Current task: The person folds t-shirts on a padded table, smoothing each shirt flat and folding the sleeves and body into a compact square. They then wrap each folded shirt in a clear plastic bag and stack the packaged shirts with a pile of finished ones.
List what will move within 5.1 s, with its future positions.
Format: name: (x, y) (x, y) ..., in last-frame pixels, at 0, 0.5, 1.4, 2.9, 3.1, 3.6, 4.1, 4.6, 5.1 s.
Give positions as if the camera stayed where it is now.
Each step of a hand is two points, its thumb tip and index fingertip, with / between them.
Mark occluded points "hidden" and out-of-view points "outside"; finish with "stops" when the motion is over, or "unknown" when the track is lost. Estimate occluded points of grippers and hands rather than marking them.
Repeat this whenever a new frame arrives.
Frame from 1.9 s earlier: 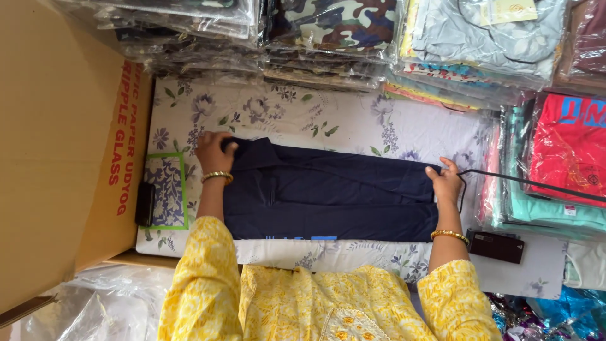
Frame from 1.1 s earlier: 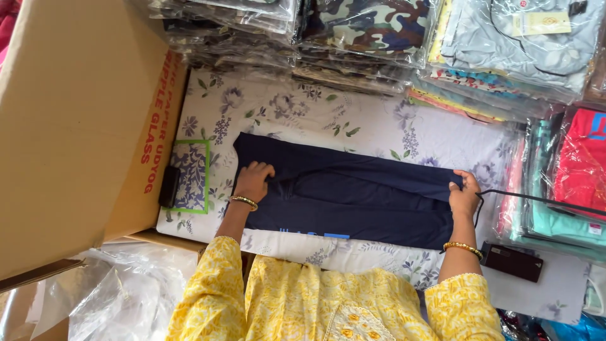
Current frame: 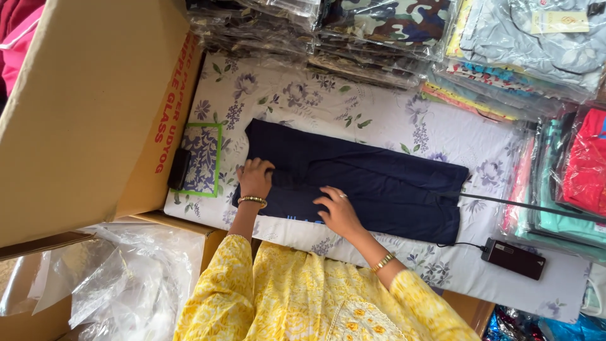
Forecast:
left hand: (269, 175)/(272, 167) (275, 162)/(280, 156) (273, 207)/(272, 191) (244, 195)/(241, 172) (242, 199)/(240, 171) (307, 188)/(309, 169) (290, 160)/(294, 154) (310, 159)/(311, 156) (331, 172)/(337, 164)
right hand: (321, 212)/(317, 201) (298, 215)/(291, 195) (373, 215)/(369, 210) (446, 220)/(458, 218) (448, 222)/(461, 218) (435, 210)/(444, 200) (429, 209)/(441, 195) (405, 203)/(412, 188) (438, 204)/(445, 194)

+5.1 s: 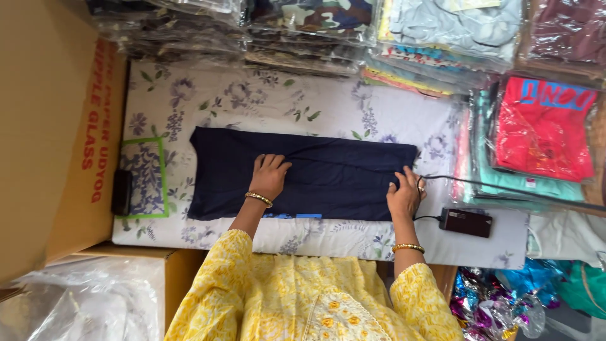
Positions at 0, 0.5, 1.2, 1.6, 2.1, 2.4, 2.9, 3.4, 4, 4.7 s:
navy t-shirt with blue print: (305, 177) (303, 177) (303, 179) (303, 182) (305, 185) (302, 185) (295, 185) (290, 184) (286, 184) (284, 185)
left hand: (284, 171)/(289, 162) (301, 162)/(306, 154) (309, 162)/(312, 157) (234, 143)/(229, 126) (212, 161)/(201, 153) (216, 162)/(209, 158) (216, 207)/(216, 206) (203, 188)/(194, 190) (225, 201)/(228, 193) (216, 204)/(226, 203)
right hand: (392, 185)/(397, 174) (401, 179)/(402, 172) (385, 167)/(387, 158) (400, 153)/(407, 147) (342, 186)/(344, 171) (310, 192)/(307, 178) (260, 217)/(240, 203) (254, 226)/(240, 218) (242, 238)/(233, 231) (238, 210)/(235, 207)

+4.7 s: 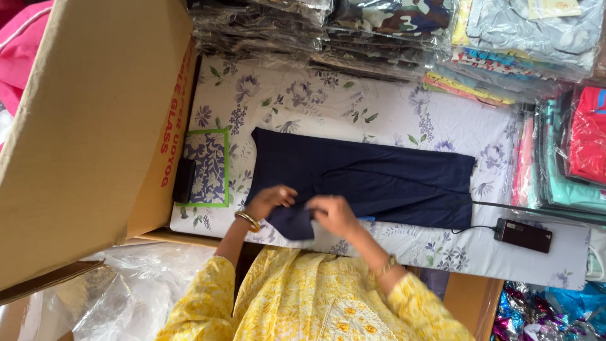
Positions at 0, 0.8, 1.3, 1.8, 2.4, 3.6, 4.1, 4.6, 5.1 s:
left hand: (288, 196)/(295, 196) (279, 166)/(288, 156) (275, 171)/(271, 153) (299, 199)/(298, 172) (349, 188)/(356, 179) (422, 185)/(427, 180) (428, 199)/(426, 177) (413, 203)/(418, 174) (412, 201)/(411, 173)
right hand: (316, 203)/(314, 200) (328, 160)/(331, 159) (327, 164)/(333, 149) (369, 179)/(375, 168) (458, 192)/(470, 190) (448, 190)/(460, 181) (447, 201)/(452, 185) (408, 221)/(422, 187) (410, 223)/(422, 185)

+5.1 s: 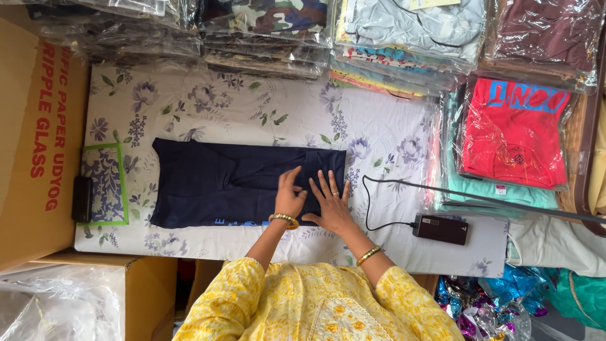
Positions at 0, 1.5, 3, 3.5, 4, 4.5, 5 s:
navy t-shirt with blue print: (249, 185) (233, 188) (185, 182) (267, 146) (274, 166) stops
left hand: (306, 195)/(302, 168) (312, 225)/(315, 218) (153, 203)/(140, 193) (219, 187)/(235, 173) (234, 174)/(238, 169) (242, 133)/(245, 121) (264, 145)/(265, 126)
right hand: (303, 217)/(313, 179) (332, 168)/(318, 160) (215, 144)/(206, 121) (321, 190)/(318, 186) (309, 181)/(314, 166) (305, 128)/(311, 119) (280, 146)/(283, 127)

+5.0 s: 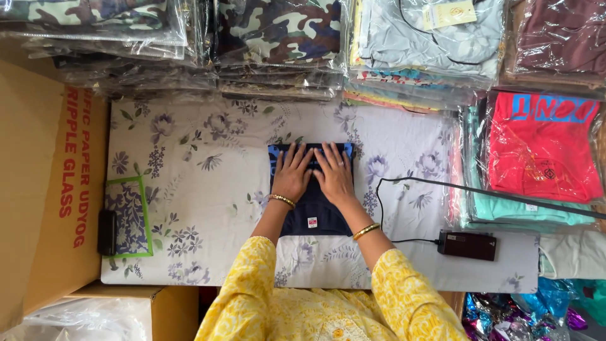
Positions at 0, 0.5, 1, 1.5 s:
left hand: (305, 167)/(306, 149) (304, 172)/(301, 151) (284, 229)/(275, 228) (271, 236)/(267, 211)
right hand: (320, 168)/(324, 148) (319, 176)/(326, 150) (311, 221)/(310, 204) (311, 229)/(314, 216)

